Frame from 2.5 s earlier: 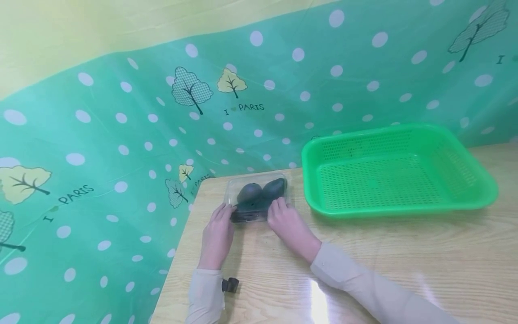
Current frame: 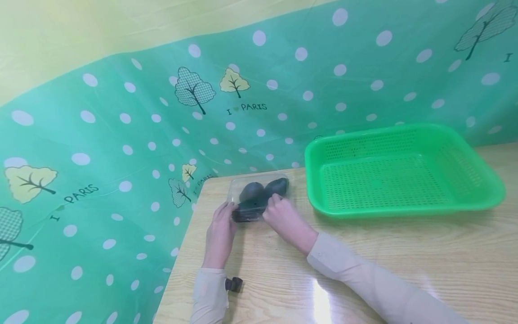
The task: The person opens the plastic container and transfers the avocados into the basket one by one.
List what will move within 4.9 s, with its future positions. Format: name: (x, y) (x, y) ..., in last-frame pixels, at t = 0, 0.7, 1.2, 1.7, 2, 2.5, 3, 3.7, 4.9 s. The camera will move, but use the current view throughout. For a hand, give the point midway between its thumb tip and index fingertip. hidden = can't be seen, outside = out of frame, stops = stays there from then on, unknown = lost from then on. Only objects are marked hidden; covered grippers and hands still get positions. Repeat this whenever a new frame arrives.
left hand: (230, 215) (230, 215) (229, 213) (229, 212) (226, 211) (225, 210) (224, 208) (221, 201) (217, 194)
right hand: (275, 211) (272, 208) (271, 206) (271, 205) (270, 205) (270, 203) (269, 202) (270, 195) (262, 191)

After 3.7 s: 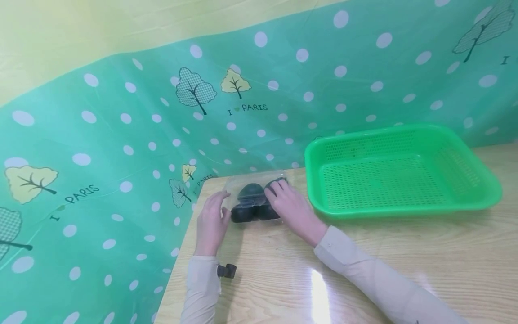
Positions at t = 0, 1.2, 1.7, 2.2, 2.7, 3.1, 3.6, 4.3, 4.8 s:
clear plastic clamshell container: (256, 194) (254, 193) (253, 192) (253, 191) (253, 188) (253, 187) (254, 184) (254, 181) (254, 180)
left hand: (222, 201) (218, 194) (213, 192) (213, 186) (213, 180) (212, 176) (213, 172) (211, 166) (210, 163)
right hand: (270, 195) (262, 191) (261, 186) (264, 180) (266, 173) (268, 168) (269, 164) (275, 156) (277, 153)

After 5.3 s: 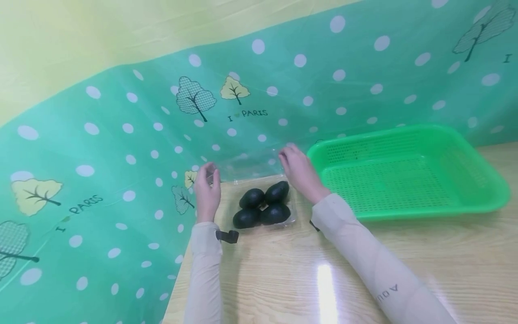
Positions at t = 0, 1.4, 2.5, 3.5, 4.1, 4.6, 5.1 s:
left hand: (210, 166) (212, 184) (223, 204) stops
right hand: (276, 155) (272, 167) (269, 201) (271, 216) stops

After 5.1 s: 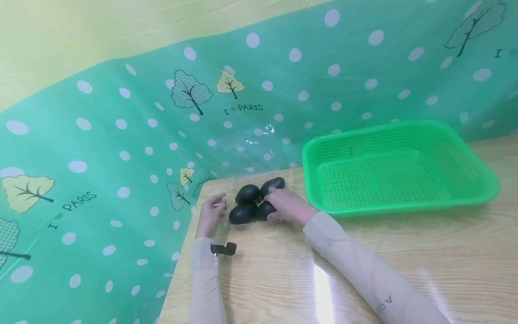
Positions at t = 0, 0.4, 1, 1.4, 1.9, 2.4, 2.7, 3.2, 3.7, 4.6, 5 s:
dark green avocado: (266, 210) (267, 210) (267, 210) (265, 209) (264, 208) (265, 205) (269, 202) (274, 197) (286, 190) (299, 182) (305, 180)
right hand: (264, 212) (264, 212) (264, 210) (262, 210) (260, 208) (262, 205) (264, 204) (271, 198) (282, 191) (295, 183) (301, 181)

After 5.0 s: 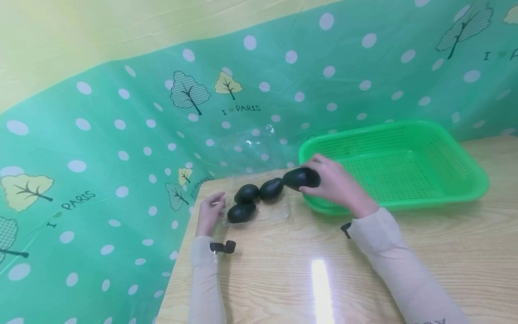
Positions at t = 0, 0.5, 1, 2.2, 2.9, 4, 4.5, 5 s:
dark green avocado: (302, 178) (309, 178) (316, 177) (326, 184) (326, 189) (325, 198) stops
right hand: (298, 180) (306, 179) (314, 179) (327, 184) (328, 191) (324, 184) (311, 175) (293, 178)

